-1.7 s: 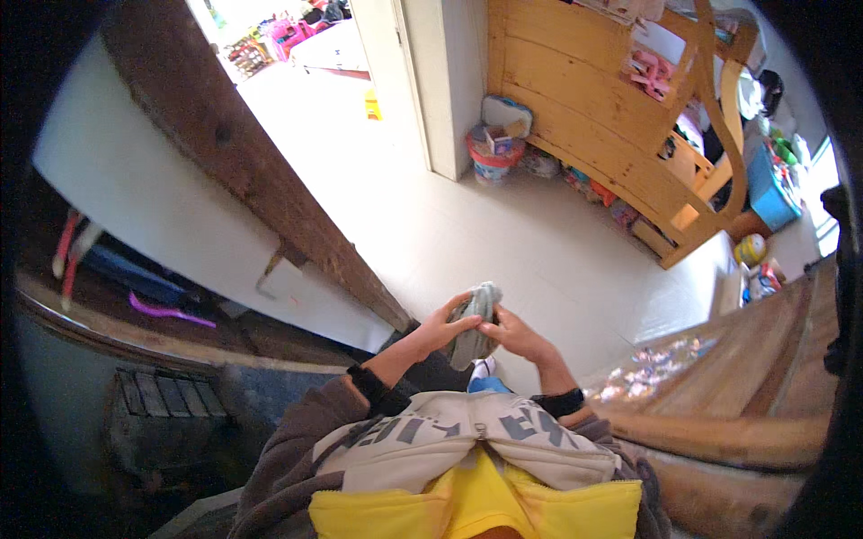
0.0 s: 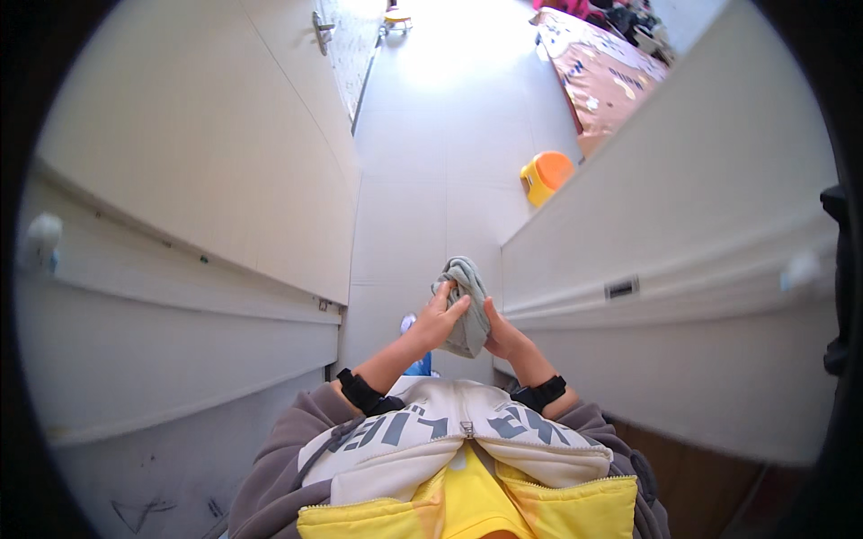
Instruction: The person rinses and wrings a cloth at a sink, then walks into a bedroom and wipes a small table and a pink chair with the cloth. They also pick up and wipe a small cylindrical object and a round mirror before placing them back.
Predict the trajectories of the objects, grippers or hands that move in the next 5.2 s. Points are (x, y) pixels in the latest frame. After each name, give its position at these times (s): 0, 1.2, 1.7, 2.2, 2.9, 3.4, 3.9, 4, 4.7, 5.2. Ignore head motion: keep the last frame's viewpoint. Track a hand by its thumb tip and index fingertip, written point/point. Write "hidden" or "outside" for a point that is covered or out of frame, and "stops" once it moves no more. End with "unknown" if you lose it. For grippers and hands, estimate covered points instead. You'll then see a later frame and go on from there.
gray-green cloth: (462, 306) (483, 42) (519, 16) outside outside outside outside outside outside outside
left hand: (465, 301)/(455, 276) (470, 39)/(462, 46) (441, 28)/(440, 34) outside outside outside outside outside outside outside
right hand: (484, 300)/(460, 297) (499, 32)/(481, 33) (535, 13)/(521, 13) outside outside outside outside outside outside outside

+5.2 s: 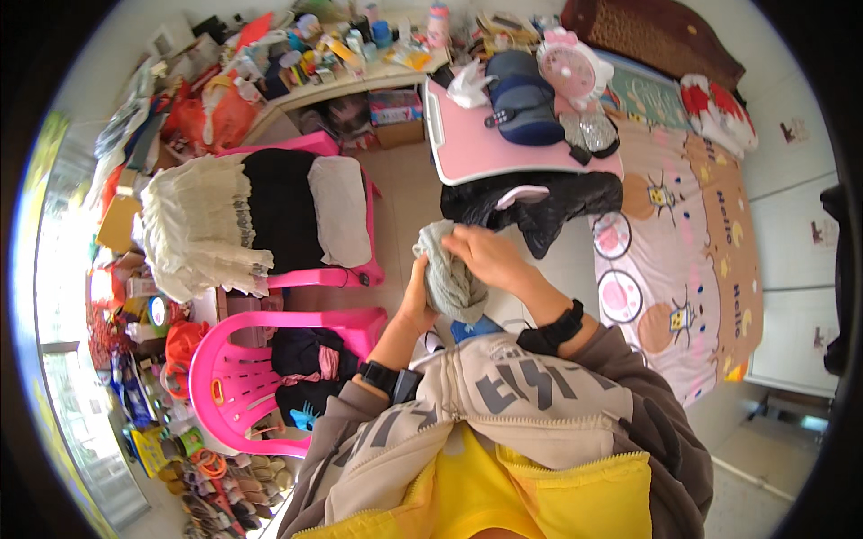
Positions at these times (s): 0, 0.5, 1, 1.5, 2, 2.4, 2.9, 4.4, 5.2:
gray-green cloth: (449, 272) (428, 162) (467, 173) (464, 159) (435, 160) (424, 127) (422, 130) (425, 174) (441, 170)
left hand: (422, 249)/(457, 251) (420, 138)/(439, 155) (441, 136)/(435, 143) (424, 136)/(416, 153) (412, 120)/(418, 150) (401, 114)/(407, 141) (411, 113)/(420, 135) (422, 156)/(422, 178) (427, 150)/(427, 174)
right hand: (447, 247)/(460, 246) (426, 163)/(433, 152) (452, 183)/(482, 166) (438, 165)/(478, 154) (428, 161)/(440, 145) (417, 132)/(430, 114) (420, 117)/(428, 114) (423, 171)/(433, 174) (428, 181)/(444, 160)

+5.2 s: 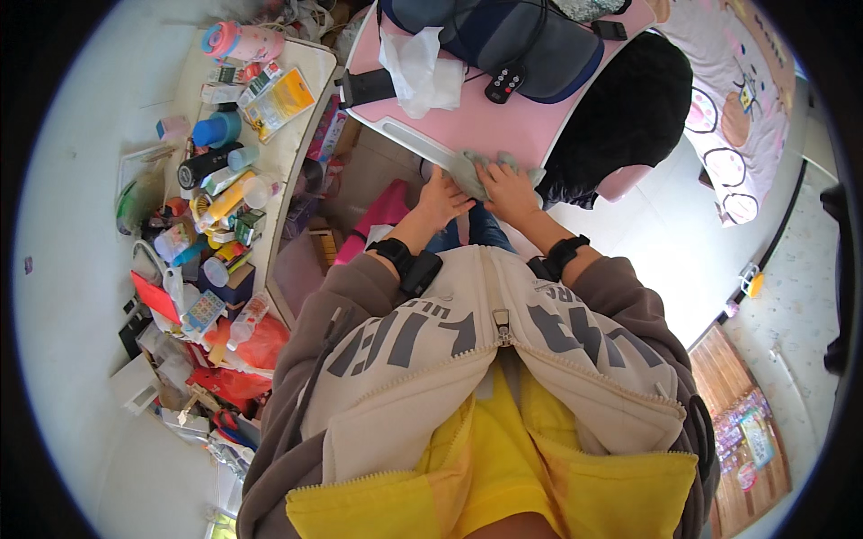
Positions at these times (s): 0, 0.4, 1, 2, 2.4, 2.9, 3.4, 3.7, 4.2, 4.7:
gray-green cloth: (485, 178) (480, 209) (473, 205) (465, 206) (466, 216) (405, 173) (498, 213) (545, 178) (497, 210) (458, 165)
left hand: (441, 164)/(461, 176) (462, 188)/(443, 177) (456, 179)/(446, 179) (447, 182)/(447, 184) (449, 172)/(448, 176) (372, 142)/(365, 147) (488, 197)/(495, 196) (512, 169)/(521, 165) (465, 176)/(485, 187) (426, 170)/(454, 167)
right hand: (487, 202)/(477, 165) (473, 215)/(476, 184) (475, 195)/(464, 170) (474, 201)/(465, 176) (462, 196)/(466, 187) (396, 177)/(395, 147) (501, 226)/(499, 197) (541, 180)/(558, 157) (508, 221)/(502, 195) (452, 172)/(459, 150)

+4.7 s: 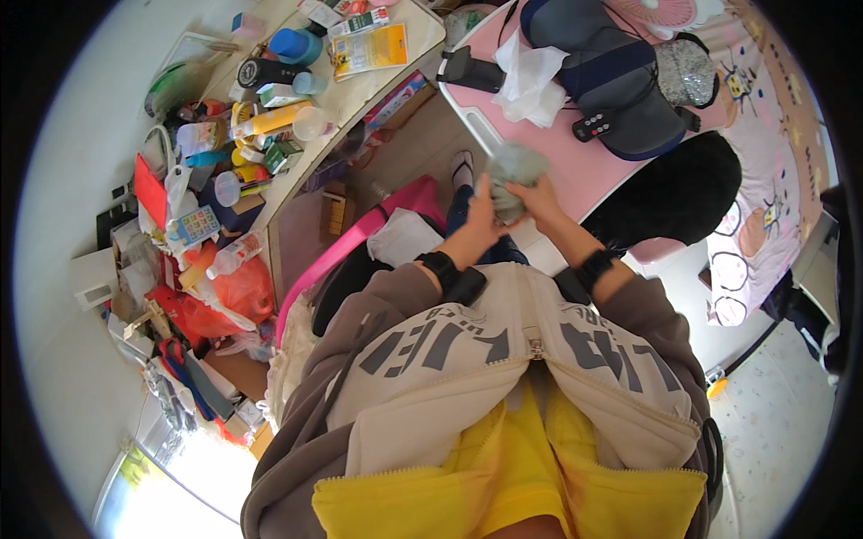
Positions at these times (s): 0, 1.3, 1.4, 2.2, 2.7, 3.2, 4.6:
gray-green cloth: (512, 181) (514, 214) (486, 208) (465, 176) (481, 173) (487, 172) (509, 177)
left hand: (482, 173)/(506, 182) (337, 212)/(340, 213) (349, 212)/(350, 214) (397, 201)/(398, 194) (397, 196)/(397, 197) (384, 186)/(389, 192) (395, 180)/(382, 175)
right hand: (507, 185)/(518, 168) (535, 228)/(529, 199) (511, 220)/(505, 189) (473, 193)/(476, 171) (487, 189)/(492, 168) (493, 184)/(497, 166) (510, 187)/(523, 169)

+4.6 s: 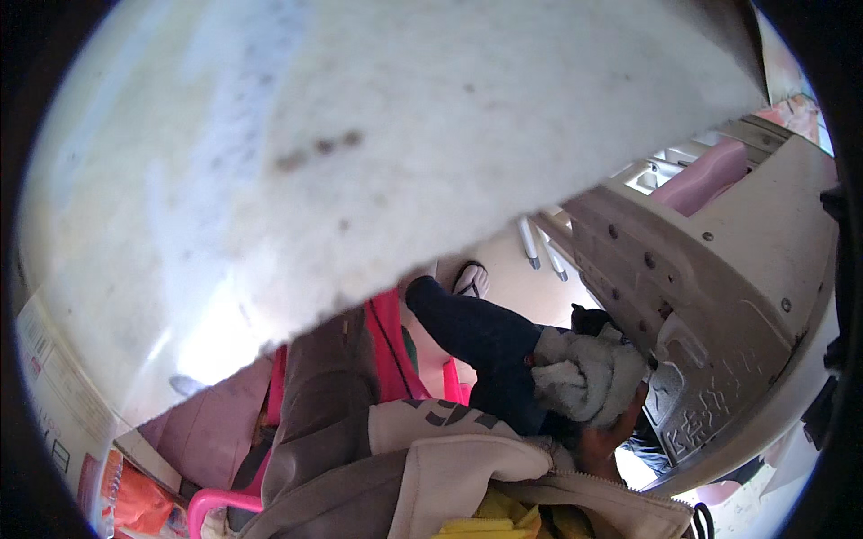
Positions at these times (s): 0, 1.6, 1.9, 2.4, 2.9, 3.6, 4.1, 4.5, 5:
gray-green cloth: (587, 376) outside outside outside (711, 531) (751, 517) outside outside (621, 514)
clear empty plastic bottle: hidden (308, 513) hidden hidden hidden (719, 478) (747, 480) stops
small blue box: hidden (311, 530) hidden hidden hidden (744, 438) (722, 471) stops
left hand: (321, 241)/(301, 227) (336, 502)/(325, 442) outside unknown
right hand: (584, 397)/(619, 376) outside outside unknown

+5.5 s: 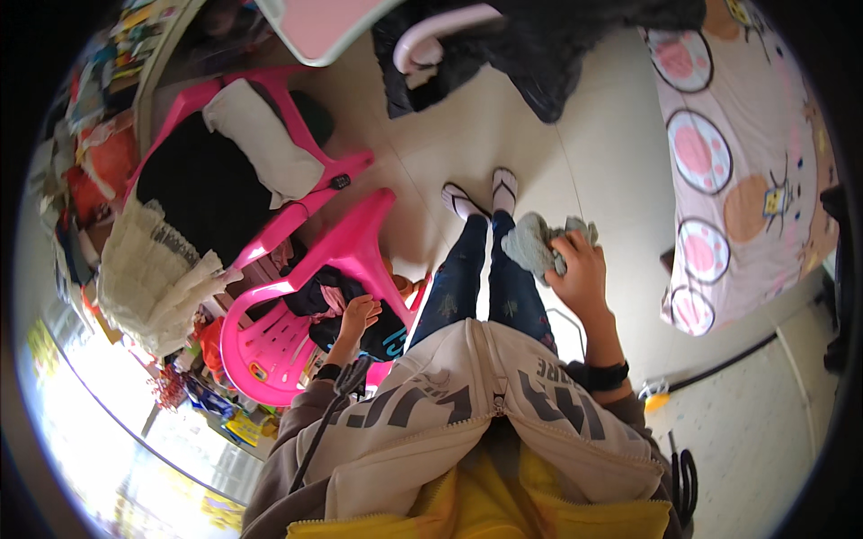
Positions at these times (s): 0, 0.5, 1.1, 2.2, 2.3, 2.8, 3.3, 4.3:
gray-green cloth: (542, 244) (484, 245) (436, 282) (380, 247) (374, 237) (390, 206) (385, 221) (385, 214)
cartoon girl seat cushion: (311, 119) (311, 119) (311, 119) (311, 119) (311, 119) (311, 119) (310, 124) (397, 99)
left hand: (368, 300)/(369, 296) (408, 302)/(388, 280) (440, 349)/(425, 307) (374, 262)/(371, 244) (368, 251)/(365, 234) (381, 215)/(380, 209) (375, 228)/(374, 222) (371, 223)/(374, 215)
right hand: (554, 268)/(555, 248) (511, 255)/(501, 230) (449, 294)/(426, 257) (376, 187)/(380, 193) (384, 160)/(387, 163) (365, 129)/(352, 123) (319, 136)/(303, 135) (423, 121)/(414, 108)

